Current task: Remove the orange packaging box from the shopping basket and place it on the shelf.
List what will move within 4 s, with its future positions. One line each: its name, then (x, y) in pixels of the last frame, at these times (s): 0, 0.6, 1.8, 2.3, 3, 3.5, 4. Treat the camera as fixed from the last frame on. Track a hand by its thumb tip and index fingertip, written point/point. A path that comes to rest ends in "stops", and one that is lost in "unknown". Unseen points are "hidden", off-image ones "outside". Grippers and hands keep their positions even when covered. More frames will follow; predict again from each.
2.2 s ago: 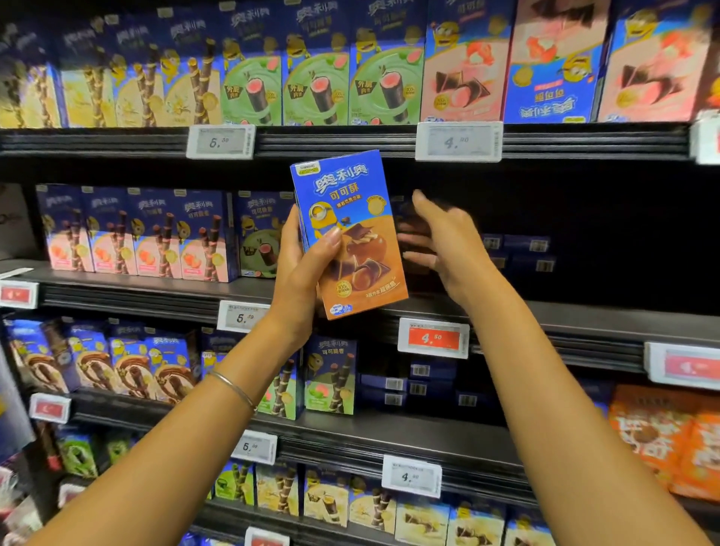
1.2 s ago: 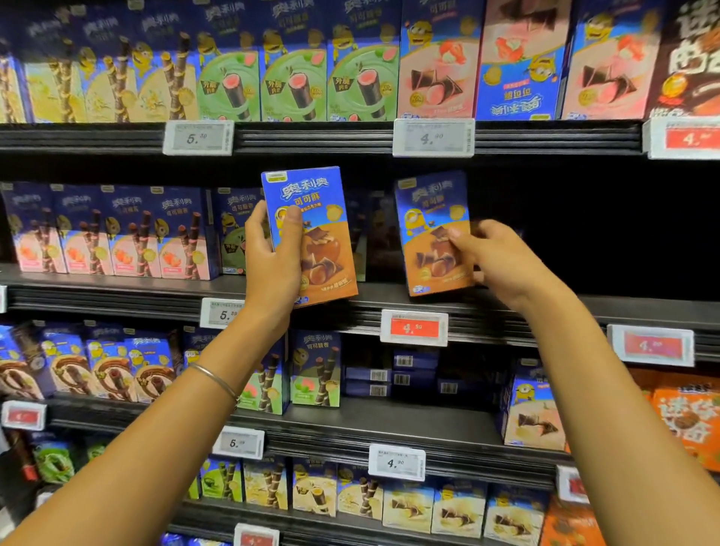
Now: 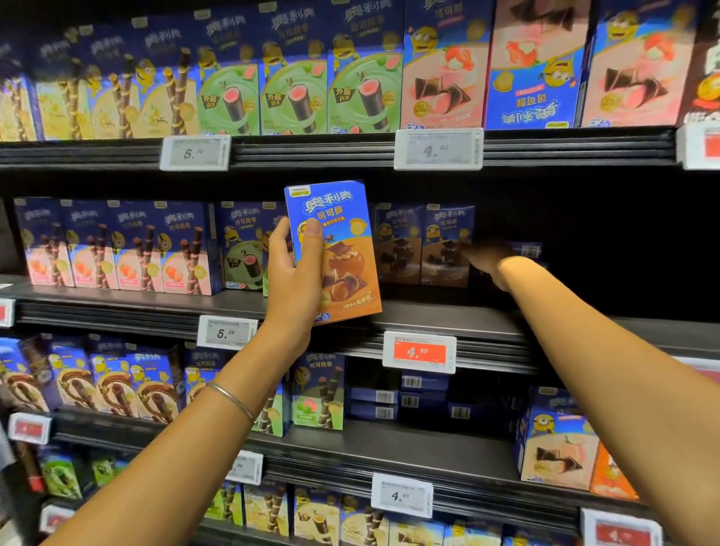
blue and orange Oreo box: (334, 252) (395, 254) (497, 248) (502, 245) stops
blue and orange Oreo box: hidden (347, 208) (373, 256) (431, 242) (419, 250) (418, 250) (412, 249)
left hand: (306, 222)/(299, 222) (349, 216)/(352, 219) (360, 245)/(337, 220) (421, 232)/(407, 227) (449, 238)/(423, 192) (443, 236)/(422, 190) (445, 241)/(438, 205)
right hand: (450, 238)/(462, 240) (401, 255)/(410, 235) (495, 248)/(506, 245) (448, 244)/(452, 235) (468, 238)/(464, 238) (487, 244)/(500, 231) (475, 249)/(496, 232)

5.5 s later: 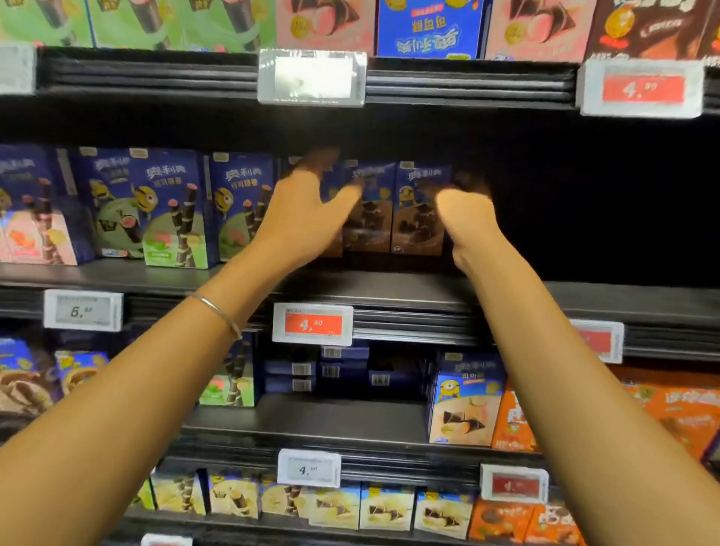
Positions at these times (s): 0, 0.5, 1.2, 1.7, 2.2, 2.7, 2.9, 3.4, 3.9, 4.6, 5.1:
blue and orange Oreo box: (315, 208) (260, 244) hidden hidden hidden hidden hidden hidden hidden hidden hidden
left hand: (355, 182)/(340, 168) (105, 336)/(134, 315) outside outside outside outside outside outside outside outside outside
right hand: (427, 196)/(430, 196) (373, 321)/(374, 307) outside outside outside outside outside outside outside outside outside

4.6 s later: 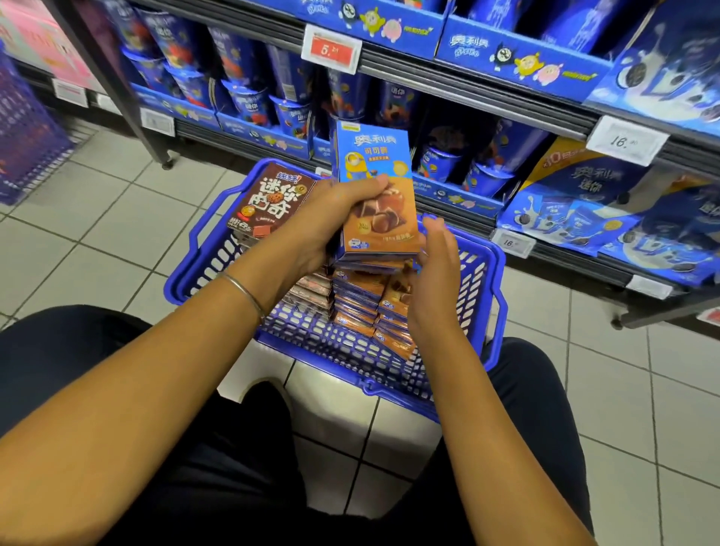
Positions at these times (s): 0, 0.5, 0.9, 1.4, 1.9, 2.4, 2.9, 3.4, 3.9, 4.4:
blue and orange Oreo box: (369, 263) (354, 256) (350, 248) (357, 264) (360, 270) (361, 278) (358, 275) (353, 269) (349, 266) hidden
blue and orange Oreo box: (378, 189) (364, 178) (365, 171) (347, 193) (368, 255) (373, 261) (371, 251) (358, 250) (329, 206) outside
blue and orange Oreo box: hidden (358, 278) (428, 231) (399, 168) (385, 171) (386, 177) (381, 172) (377, 178) (352, 185) (349, 188)
blue and orange Oreo box: (401, 290) (401, 290) (401, 290) (401, 290) (401, 290) (411, 284) (442, 258) (442, 163) (398, 165) (398, 125)
left hand: (388, 187)/(389, 193) (377, 175)/(355, 174) (370, 154)/(351, 165) (353, 145)/(360, 182) (378, 167)/(383, 182) (377, 170)/(395, 204) (371, 158)/(391, 185) (369, 159)/(381, 183) (337, 139)/(352, 173) (324, 147)/(353, 173)
right hand: (425, 225)/(410, 230) (368, 271)/(387, 253) (447, 258)/(444, 249) (427, 205)/(414, 194) (414, 206)/(396, 196) (404, 297)/(411, 307) (448, 265)/(455, 269) (456, 193)/(447, 185) (409, 200)/(399, 198) (415, 174)/(398, 174)

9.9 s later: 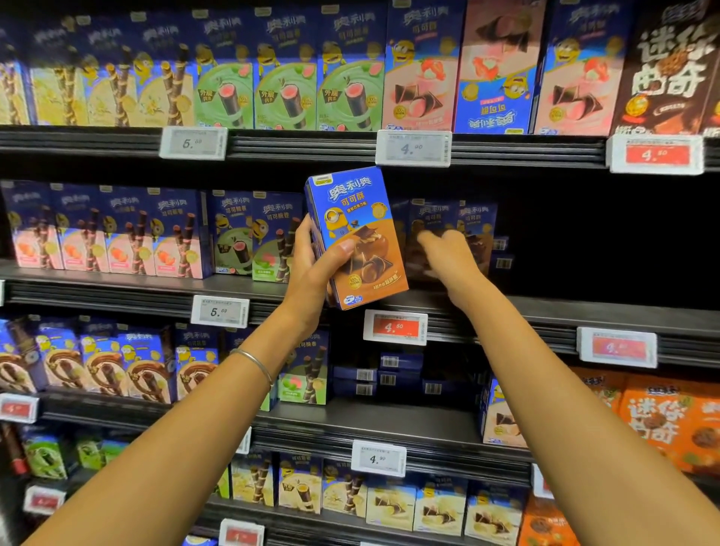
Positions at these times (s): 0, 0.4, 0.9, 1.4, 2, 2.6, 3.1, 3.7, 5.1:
blue and orange Oreo box: hidden hidden hidden hidden hidden hidden hidden (322, 203) (308, 241)
blue and orange Oreo box: hidden hidden (336, 234) (357, 245) (377, 243) (381, 238) (375, 240) (364, 242) (380, 240)
blue and orange Oreo box: (358, 238) (361, 237) (392, 234) (493, 248) (488, 245) (478, 242) (485, 240) stops
left hand: (352, 240)/(334, 217) (356, 240)/(335, 214) (334, 223)/(317, 217) (335, 221)/(321, 221) (356, 218)/(340, 222) (361, 213)/(345, 218) (353, 216)/(342, 223) (315, 213)/(320, 217) (274, 222)/(276, 222)
right hand: (417, 231)/(420, 239) (376, 250)/(387, 240) (402, 252)/(412, 241) (495, 262)/(518, 258) (499, 266)/(504, 274) (480, 253)/(492, 241) (444, 214)/(451, 225) (376, 238)/(381, 235) (398, 251)/(402, 255)

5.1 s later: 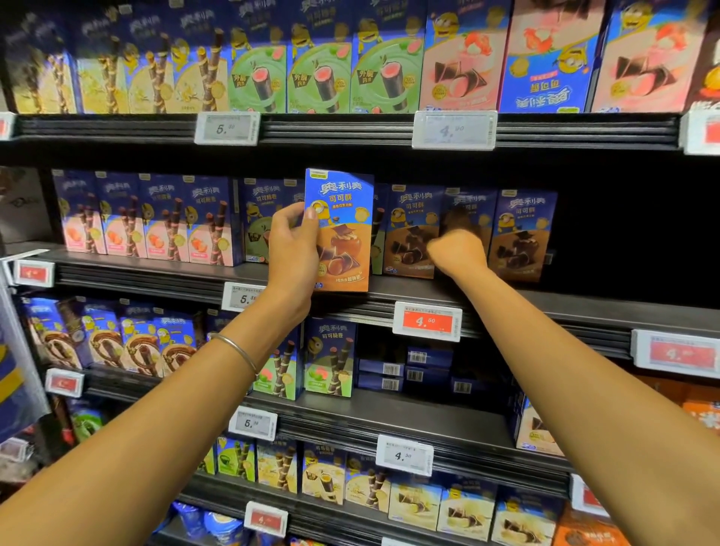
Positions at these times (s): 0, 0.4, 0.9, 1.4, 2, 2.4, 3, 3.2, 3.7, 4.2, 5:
blue and orange Oreo box: (339, 230) (369, 230) (481, 227) (472, 236) (469, 236) (467, 236) (470, 235) (469, 234) (469, 234) hidden hidden
left hand: (304, 209)/(307, 209) (336, 212)/(344, 215) (447, 225)/(414, 202) (464, 256)/(468, 169) (458, 259)/(451, 217) (462, 250)/(454, 209) (461, 253)/(466, 172) (470, 239)/(457, 180) (357, 277)/(358, 258) outside outside
right hand: (430, 242)/(435, 247) (415, 209)/(430, 219) (488, 248)/(496, 241) (487, 259)/(495, 262) (490, 246)/(499, 241) (492, 246)/(508, 239) (487, 236)/(514, 221) (504, 221)/(515, 228) (512, 287)/(501, 274) outside outside

